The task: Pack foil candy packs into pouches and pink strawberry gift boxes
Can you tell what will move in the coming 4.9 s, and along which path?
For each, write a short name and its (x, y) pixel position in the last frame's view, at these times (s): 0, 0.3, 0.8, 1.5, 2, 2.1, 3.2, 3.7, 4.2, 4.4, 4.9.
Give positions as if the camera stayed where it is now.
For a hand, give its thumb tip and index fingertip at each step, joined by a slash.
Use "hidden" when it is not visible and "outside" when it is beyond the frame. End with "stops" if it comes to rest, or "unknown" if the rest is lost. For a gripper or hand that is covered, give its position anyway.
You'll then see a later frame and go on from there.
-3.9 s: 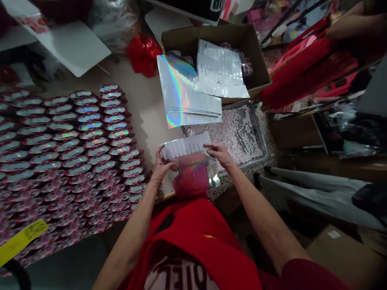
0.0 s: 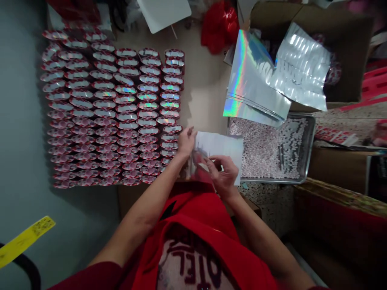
small holographic sticker strip: (204, 166) (188, 166) (165, 185) (149, 182) (150, 181) (150, 181) (147, 182) (147, 182) (147, 182) (147, 182) hidden
small holographic sticker strip: hidden hidden hidden hidden hidden hidden (148, 196) (149, 176) (151, 172) stops
left hand: (196, 133)/(195, 131) (177, 149)/(185, 159) (158, 184)/(160, 184) (143, 180)/(143, 180) (143, 179)/(143, 179) (143, 179)/(143, 180) (140, 199)/(144, 197) (141, 175)/(140, 176) (143, 170)/(142, 171) (143, 170)/(142, 171) (140, 167)/(135, 166)
right hand: (205, 159)/(206, 160) (189, 168)/(196, 170) (169, 187)/(176, 188) (153, 185)/(157, 185) (152, 184)/(157, 184) (152, 183)/(157, 184) (150, 175)/(161, 182) (152, 177)/(163, 175) (154, 172)/(162, 172) (155, 172)/(162, 171) (158, 171)/(162, 169)

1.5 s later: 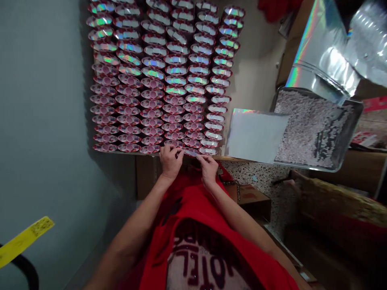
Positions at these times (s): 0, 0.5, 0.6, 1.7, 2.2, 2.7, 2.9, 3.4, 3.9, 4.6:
small holographic sticker strip: hidden hidden hidden (196, 164) (192, 146) (193, 143) (192, 144) (190, 142) hidden hidden
left hand: (183, 150)/(182, 151) (184, 149)/(182, 150) (184, 149)/(182, 150) (192, 164)/(190, 165) (184, 144)/(182, 145) (185, 140)/(183, 141) (185, 140)/(183, 141) (182, 136)/(178, 135) (243, 107)/(245, 108) unknown
right hand: (198, 155)/(199, 156) (197, 153)/(198, 156) (197, 153)/(198, 156) (198, 143)/(207, 152) (198, 145)/(206, 147) (198, 142)/(205, 143) (198, 143)/(204, 143) (198, 143)/(203, 141) (262, 123)/(257, 118) (250, 125)/(245, 115)

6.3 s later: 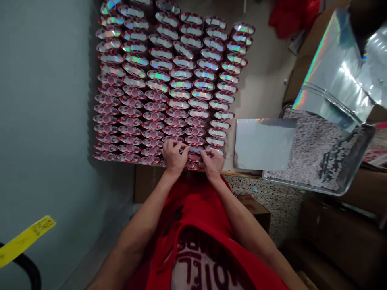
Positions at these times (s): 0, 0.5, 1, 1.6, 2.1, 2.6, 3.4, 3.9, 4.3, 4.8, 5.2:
holographic sticker sheet: (264, 144) (264, 144) (264, 144) (264, 144) (264, 144) (264, 144) (264, 144) (263, 145) (256, 148) (259, 147) (259, 145)
small holographic sticker strip: hidden hidden hidden (190, 157) (192, 147) (195, 140) (193, 139) hidden hidden hidden hidden
left hand: (188, 147)/(186, 148) (188, 147)/(186, 148) (182, 148)/(180, 149) (185, 152)/(189, 158) (186, 145)/(184, 148) (187, 139)/(186, 140) (184, 137)/(177, 135) (254, 117)/(255, 113) (251, 119)/(249, 120) (250, 119)/(249, 121) (270, 121)/(260, 130)
right hand: (202, 150)/(201, 152) (202, 148)/(203, 152) (204, 146)/(209, 152) (198, 138)/(206, 146) (199, 144)/(207, 143) (201, 139)/(209, 136) (203, 139)/(208, 136) (273, 132)/(269, 125) (261, 126)/(255, 119) (267, 136)/(263, 136) (293, 144)/(287, 149)

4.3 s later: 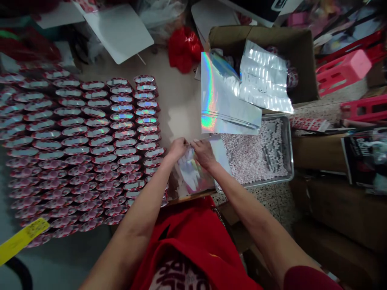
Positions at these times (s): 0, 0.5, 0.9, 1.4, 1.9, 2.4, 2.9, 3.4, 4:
small holographic sticker strip: hidden hidden (195, 170) (180, 179) (130, 180) (131, 179) (129, 179) (125, 180) (125, 180)
small holographic sticker strip: hidden hidden hidden hidden hidden hidden hidden (129, 188) (128, 171)
left hand: (186, 145)/(187, 145) (184, 146)/(186, 146) (184, 153)/(187, 159) (172, 179)/(171, 181) (121, 182)/(121, 183) (123, 182)/(124, 182) (122, 180)/(110, 180) (122, 191)/(130, 189) (120, 171)/(120, 173)
right hand: (195, 149)/(190, 143) (198, 160)/(198, 159) (200, 174)/(202, 177) (184, 180)/(187, 182) (136, 176)/(140, 178) (138, 174)/(142, 175) (141, 174)/(147, 171) (125, 174)/(136, 174) (135, 168)/(141, 161)

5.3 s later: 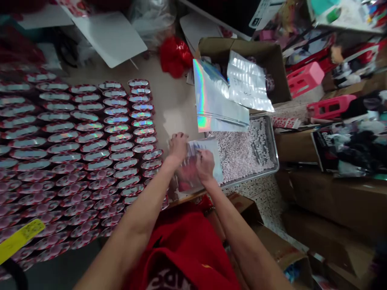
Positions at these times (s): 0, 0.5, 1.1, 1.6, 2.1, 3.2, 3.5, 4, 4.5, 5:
small holographic sticker strip: hidden hidden hidden (200, 175) (165, 175) (102, 181) (103, 175) (102, 175) (96, 178) (90, 181)
left hand: (185, 143)/(190, 139) (191, 143)/(190, 145) (193, 142)/(195, 143) (184, 158)/(189, 164) (157, 174)/(157, 176) (93, 185)/(94, 187) (94, 177)/(94, 178) (93, 177)/(93, 179) (88, 182)/(81, 184) (95, 203)/(108, 198)
right hand: (200, 154)/(196, 150) (197, 150)/(192, 140) (205, 161)/(204, 162) (200, 172)/(204, 172) (170, 173)/(174, 175) (111, 177)/(118, 179) (113, 170)/(119, 171) (114, 170)/(118, 173) (110, 169)/(121, 166) (97, 177)/(112, 176)

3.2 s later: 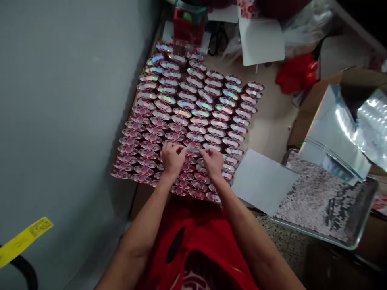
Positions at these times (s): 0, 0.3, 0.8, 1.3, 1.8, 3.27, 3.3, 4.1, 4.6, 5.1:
holographic sticker sheet: (264, 182) (264, 182) (264, 182) (264, 182) (264, 182) (264, 182) (264, 182) (253, 183) (260, 180) (264, 185)
small holographic sticker strip: hidden hidden hidden hidden (199, 162) (209, 153) (209, 153) hidden hidden hidden
small holographic sticker strip: hidden hidden hidden hidden hidden hidden hidden hidden (313, 195) (290, 211)
left hand: (185, 149)/(184, 150) (186, 142)/(184, 143) (186, 143)/(184, 144) (187, 145)/(182, 143) (195, 165)/(193, 165) (204, 144)/(202, 144) (212, 145)/(211, 145) (275, 163)/(273, 164) (285, 164)/(279, 159) (289, 204)/(274, 199)
right hand: (200, 150)/(200, 155) (201, 145)/(200, 148) (200, 146)/(199, 149) (202, 144)/(209, 146) (198, 145)/(205, 151) (217, 159)/(218, 160) (223, 161)/(224, 163) (282, 173)/(280, 165) (317, 200)/(313, 200) (309, 225)/(301, 223)

